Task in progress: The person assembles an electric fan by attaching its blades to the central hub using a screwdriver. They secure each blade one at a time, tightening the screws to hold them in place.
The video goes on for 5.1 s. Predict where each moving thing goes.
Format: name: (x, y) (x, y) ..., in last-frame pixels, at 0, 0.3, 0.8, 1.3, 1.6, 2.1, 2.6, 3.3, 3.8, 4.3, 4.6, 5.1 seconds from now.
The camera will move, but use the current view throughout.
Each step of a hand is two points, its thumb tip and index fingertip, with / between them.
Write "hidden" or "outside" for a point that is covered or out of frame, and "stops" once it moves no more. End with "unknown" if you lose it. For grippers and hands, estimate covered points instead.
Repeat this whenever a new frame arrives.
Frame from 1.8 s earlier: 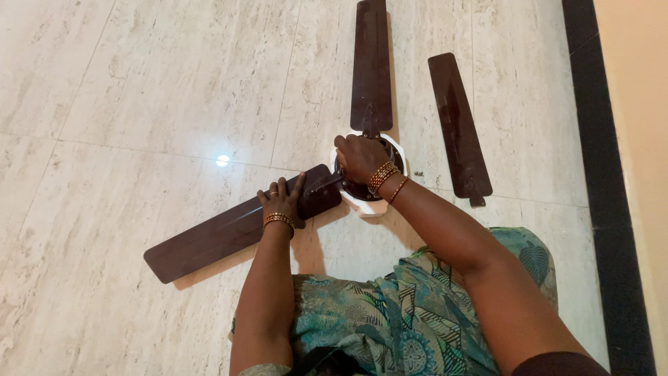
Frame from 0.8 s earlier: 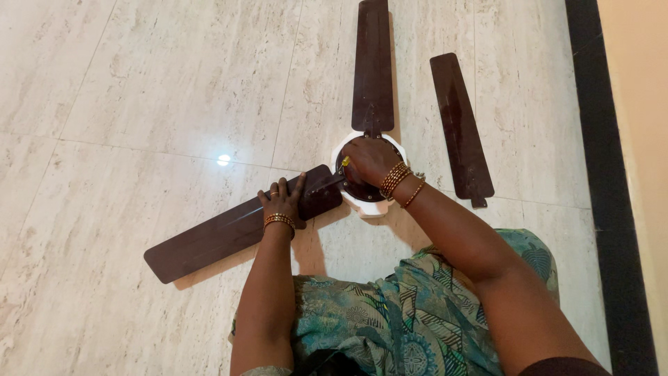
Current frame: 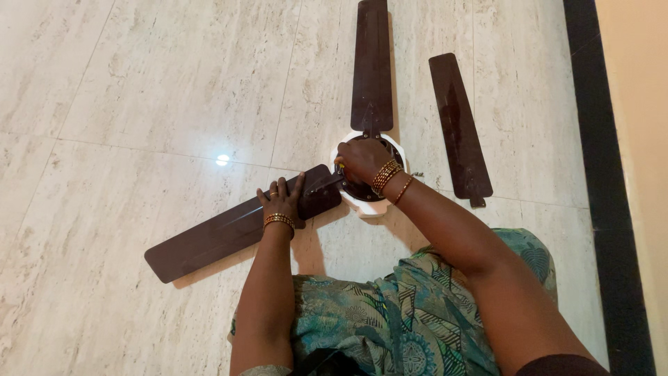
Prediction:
right hand: (337, 161)/(349, 158) (333, 162)/(341, 162) (338, 164)/(352, 163) (333, 159)/(345, 159) (342, 157)/(340, 155) (332, 154)/(342, 153) (343, 172)/(338, 168) (344, 169)/(340, 166) (337, 162)/(356, 164) (350, 167)/(340, 158) (338, 165)/(354, 160) (345, 167)/(340, 160)

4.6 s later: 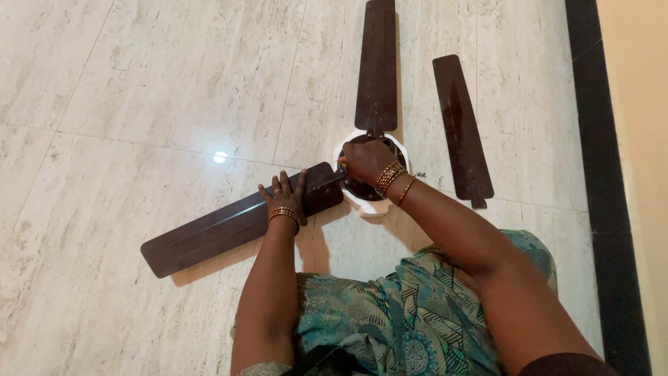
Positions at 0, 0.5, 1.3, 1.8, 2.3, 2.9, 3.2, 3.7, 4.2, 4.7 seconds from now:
brown ceiling fan with two blades on white foam base: (371, 168) (371, 168) (371, 168) (371, 168) (371, 168) (367, 166) (367, 167) (362, 163) (360, 163) (356, 164)
yellow screwdriver: (343, 163) (343, 164) (344, 163) (390, 158) (439, 191) (407, 186) (404, 186) (399, 184) (399, 177) (396, 177)
left hand: (304, 225)/(304, 169) (304, 226)/(304, 169) (304, 228)/(303, 170) (309, 223)/(303, 172) (381, 239)/(370, 205) (369, 219)/(340, 204) (367, 218)/(344, 205) (366, 215)/(338, 203) (365, 216)/(337, 203) (359, 207)/(341, 202)
right hand: (340, 162)/(355, 158) (346, 165)/(341, 158) (345, 165)/(351, 160) (394, 161)/(400, 153) (457, 176)/(451, 175) (405, 187)/(402, 172) (404, 187)/(401, 171) (401, 184)/(396, 168) (401, 171)/(392, 168) (399, 176)/(390, 169)

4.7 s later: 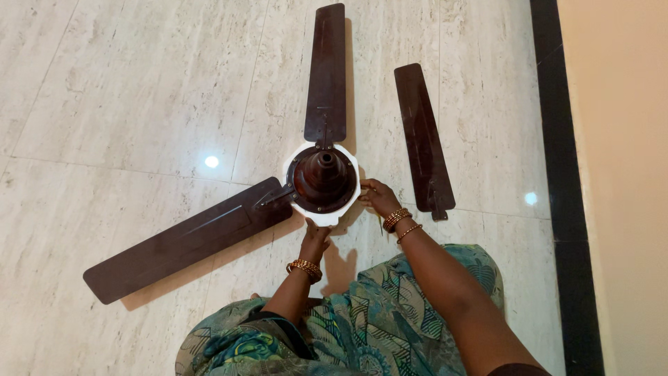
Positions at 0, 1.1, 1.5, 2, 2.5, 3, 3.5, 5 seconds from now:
yellow screwdriver: (364, 192) hidden hidden (354, 204) hidden hidden hidden hidden
small dark screws: hidden (386, 183) (342, 227) (336, 241) stops
left hand: (326, 224)/(311, 218) (311, 214)/(284, 208) (308, 211)/(284, 206) (303, 210)/(281, 213) (306, 215)/(283, 212) (309, 215)/(288, 205) (308, 216)/(293, 203) (287, 200)/(282, 187)
right hand: (367, 191)/(358, 183) (385, 188)/(380, 185) (344, 228)/(347, 230) (351, 206)/(352, 200) (343, 158)/(345, 159) (347, 162)/(351, 160) (365, 177)/(368, 173) (379, 205)/(384, 198)

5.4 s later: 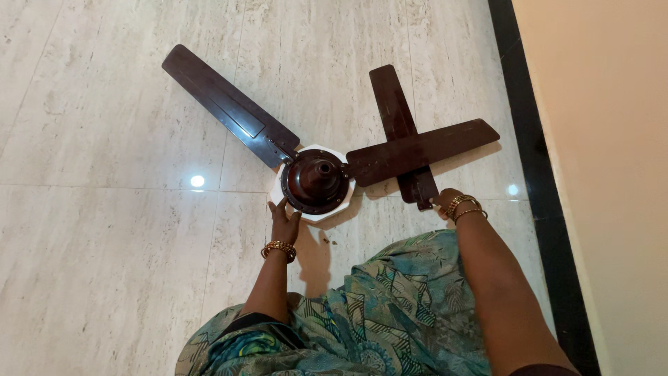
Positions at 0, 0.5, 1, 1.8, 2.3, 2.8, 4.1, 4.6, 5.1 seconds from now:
separate brown fan blade: (403, 135) (401, 132) (407, 132) (419, 129) (438, 125) (490, 126) (440, 68) (248, 230) (238, 271)
yellow screwdriver: (436, 207) hidden hidden (456, 210) (463, 203) (469, 200) (469, 196) (370, 218) (361, 222)
left hand: (300, 212)/(286, 195) (299, 209)/(286, 195) (300, 210)/(287, 195) (298, 212)/(286, 197) (297, 212)/(285, 196) (294, 213)/(281, 197) (288, 200)/(276, 180) (301, 254)/(283, 198) (294, 270)/(290, 207)
right hand: (424, 201)/(435, 211) (411, 199)/(421, 195) (413, 173)/(409, 164) (461, 179)/(454, 185) (486, 174)/(475, 173) (511, 190)/(498, 185) (504, 171)/(493, 163) (358, 186)/(352, 189) (340, 192)/(333, 193)

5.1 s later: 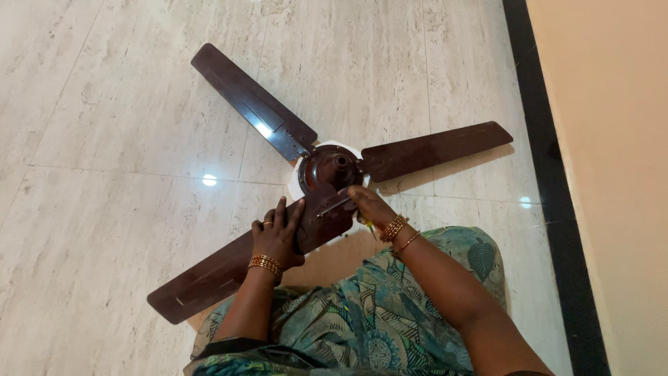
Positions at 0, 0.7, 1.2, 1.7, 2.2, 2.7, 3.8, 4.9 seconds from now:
brown ceiling fan with two blades on white foam base: (331, 173) (331, 173) (334, 178) (332, 178) (329, 176) (331, 176) (337, 174) (326, 159)
separate brown fan blade: (250, 256) (224, 266) (232, 262) (238, 253) (233, 256) (231, 265) (233, 266) (233, 248)
yellow screwdriver: (368, 222) (381, 196) hidden hidden hidden hidden (387, 210) (387, 210)
left hand: (300, 265)/(301, 202) (283, 244)/(257, 189) (286, 240)/(259, 187) (285, 233)/(249, 183) (285, 235)/(251, 184) (288, 242)/(262, 190) (289, 243)/(263, 191) (286, 230)/(258, 176)
right hand: (350, 191)/(343, 193) (377, 212)/(371, 206) (341, 175)/(358, 149) (332, 167)/(334, 148) (328, 168)/(336, 142) (331, 169)/(339, 144) (338, 215)/(321, 201) (322, 194)/(311, 186)

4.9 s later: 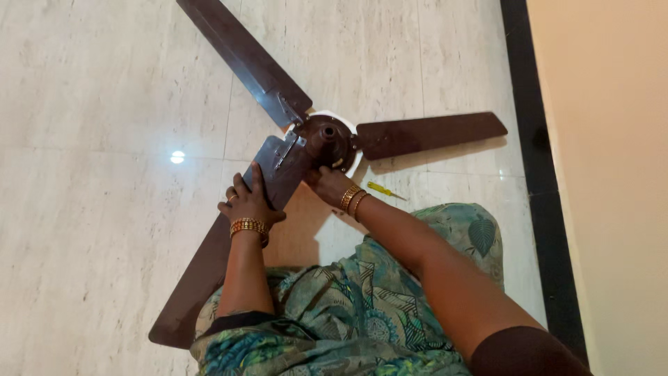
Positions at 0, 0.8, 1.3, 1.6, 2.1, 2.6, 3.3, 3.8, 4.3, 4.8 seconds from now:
separate brown fan blade: (230, 240) (211, 252) (216, 249) (215, 250) (218, 253) (215, 251) (219, 248) stops
small dark screws: (338, 213) (338, 213) (338, 213) (338, 213) (338, 213) (338, 213) (338, 213) (336, 209) (335, 201) (327, 187)
left hand: (285, 220)/(253, 164) (278, 233)/(257, 175) (280, 233)/(260, 176) (280, 233)/(262, 177) (283, 236)/(262, 180) (277, 238)/(260, 180) (278, 236)/(261, 179) stops
right hand: (319, 182)/(308, 174) (332, 205)/(326, 190) (340, 224)/(337, 209) (336, 220)/(333, 205) (316, 221)/(308, 197) (313, 230)/(304, 209) (336, 205)/(336, 205) (336, 225)/(337, 215) (333, 203)/(334, 202) (331, 194)/(325, 187)

